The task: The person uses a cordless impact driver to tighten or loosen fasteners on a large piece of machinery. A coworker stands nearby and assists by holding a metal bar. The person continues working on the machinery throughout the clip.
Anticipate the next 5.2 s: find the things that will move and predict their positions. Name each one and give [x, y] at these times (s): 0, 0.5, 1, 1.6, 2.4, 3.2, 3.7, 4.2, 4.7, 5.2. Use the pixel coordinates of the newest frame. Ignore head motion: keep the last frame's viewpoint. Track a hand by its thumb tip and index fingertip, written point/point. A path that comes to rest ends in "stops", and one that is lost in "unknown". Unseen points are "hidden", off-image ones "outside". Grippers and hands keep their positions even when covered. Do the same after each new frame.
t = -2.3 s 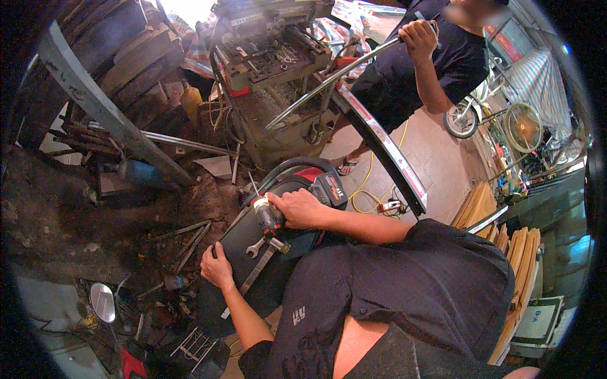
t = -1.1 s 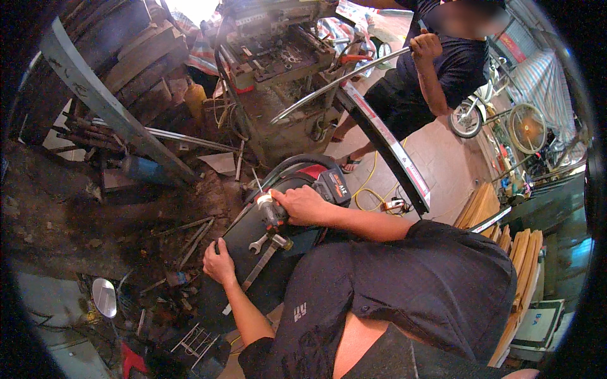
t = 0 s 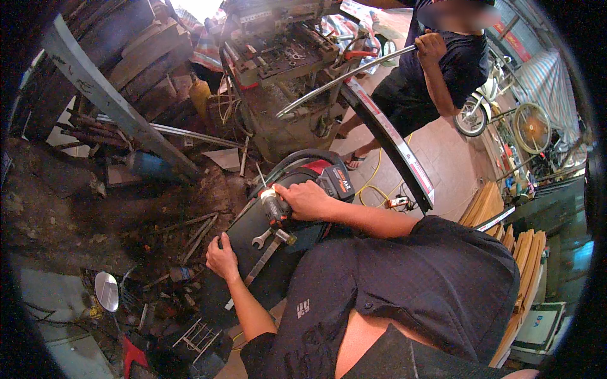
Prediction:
right hand: [286, 214]/[276, 185] [288, 212]/[277, 185] [289, 212]/[276, 186] [291, 209]/[275, 185] [293, 209]/[276, 185] [292, 210]/[275, 187] [287, 210]/[272, 187] [286, 204]/[272, 186] [294, 199]/[286, 179] [297, 207]/[288, 177]

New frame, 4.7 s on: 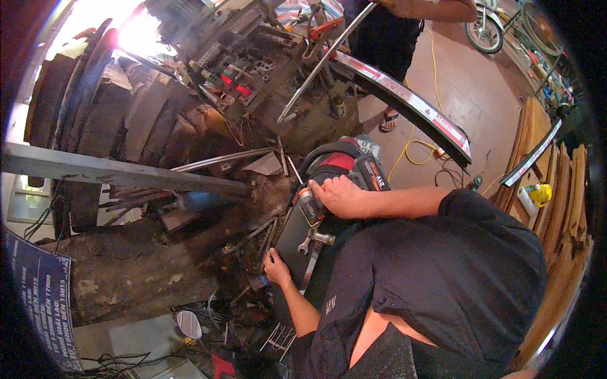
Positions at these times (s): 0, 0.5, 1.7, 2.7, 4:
right hand: [326, 198]/[313, 181] [333, 203]/[316, 178] [333, 221]/[319, 191] stops

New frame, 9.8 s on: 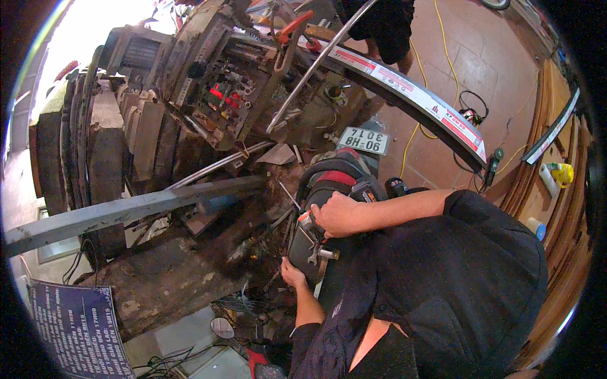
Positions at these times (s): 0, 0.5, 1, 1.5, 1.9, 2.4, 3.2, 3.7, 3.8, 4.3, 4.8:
black and orange cordless impact driver: [312, 227] [312, 228] [313, 227] [313, 227] [314, 227] [319, 222] [324, 216] stops
right hand: [329, 238]/[315, 206] [329, 238]/[316, 206] [330, 238]/[317, 206] [330, 239]/[316, 206] [331, 237]/[316, 204] [340, 232]/[320, 198] [344, 219]/[322, 192] stops

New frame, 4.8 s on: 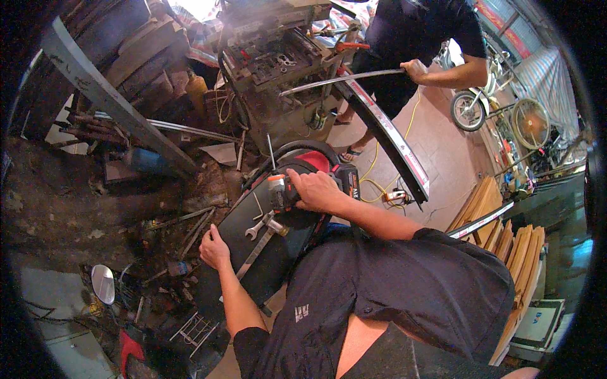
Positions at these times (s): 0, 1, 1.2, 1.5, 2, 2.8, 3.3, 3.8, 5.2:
black and orange cordless impact driver: [282, 192] [282, 198] [282, 199] [282, 201] [288, 205] [285, 206] [278, 206] [279, 168] [305, 59]
left hand: [213, 226]/[211, 232] [212, 230]/[210, 236] [210, 230]/[210, 236] [209, 121]/[215, 138] [292, 71]/[285, 87] [266, 37]/[265, 52] [253, 53]/[250, 72] [185, 171]/[197, 182] [280, 5]/[253, 4]
right hand: [300, 205]/[292, 169] [299, 210]/[290, 174] [300, 209]/[289, 175] [301, 212]/[289, 175] [301, 214]/[290, 179] [298, 206]/[287, 181] [292, 204]/[284, 183] [303, 186]/[283, 158] [295, 52]/[284, 55]

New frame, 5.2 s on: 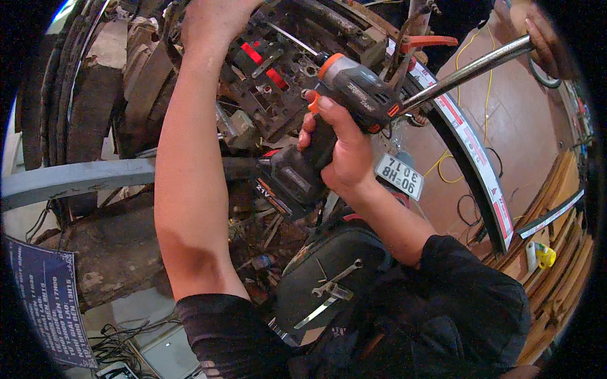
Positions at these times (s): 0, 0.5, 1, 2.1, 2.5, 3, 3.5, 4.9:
black and orange cordless impact driver: [346, 102] [333, 105] [327, 104] [342, 111] [336, 96] [335, 96] [337, 91] [341, 95]
right hand: [323, 99]/[308, 97] [297, 112]/[293, 100] [280, 120]/[287, 97] [297, 112]/[294, 99] [302, 95]/[291, 87] [303, 94]/[294, 92] [305, 90]/[297, 96] [306, 95]/[301, 101]

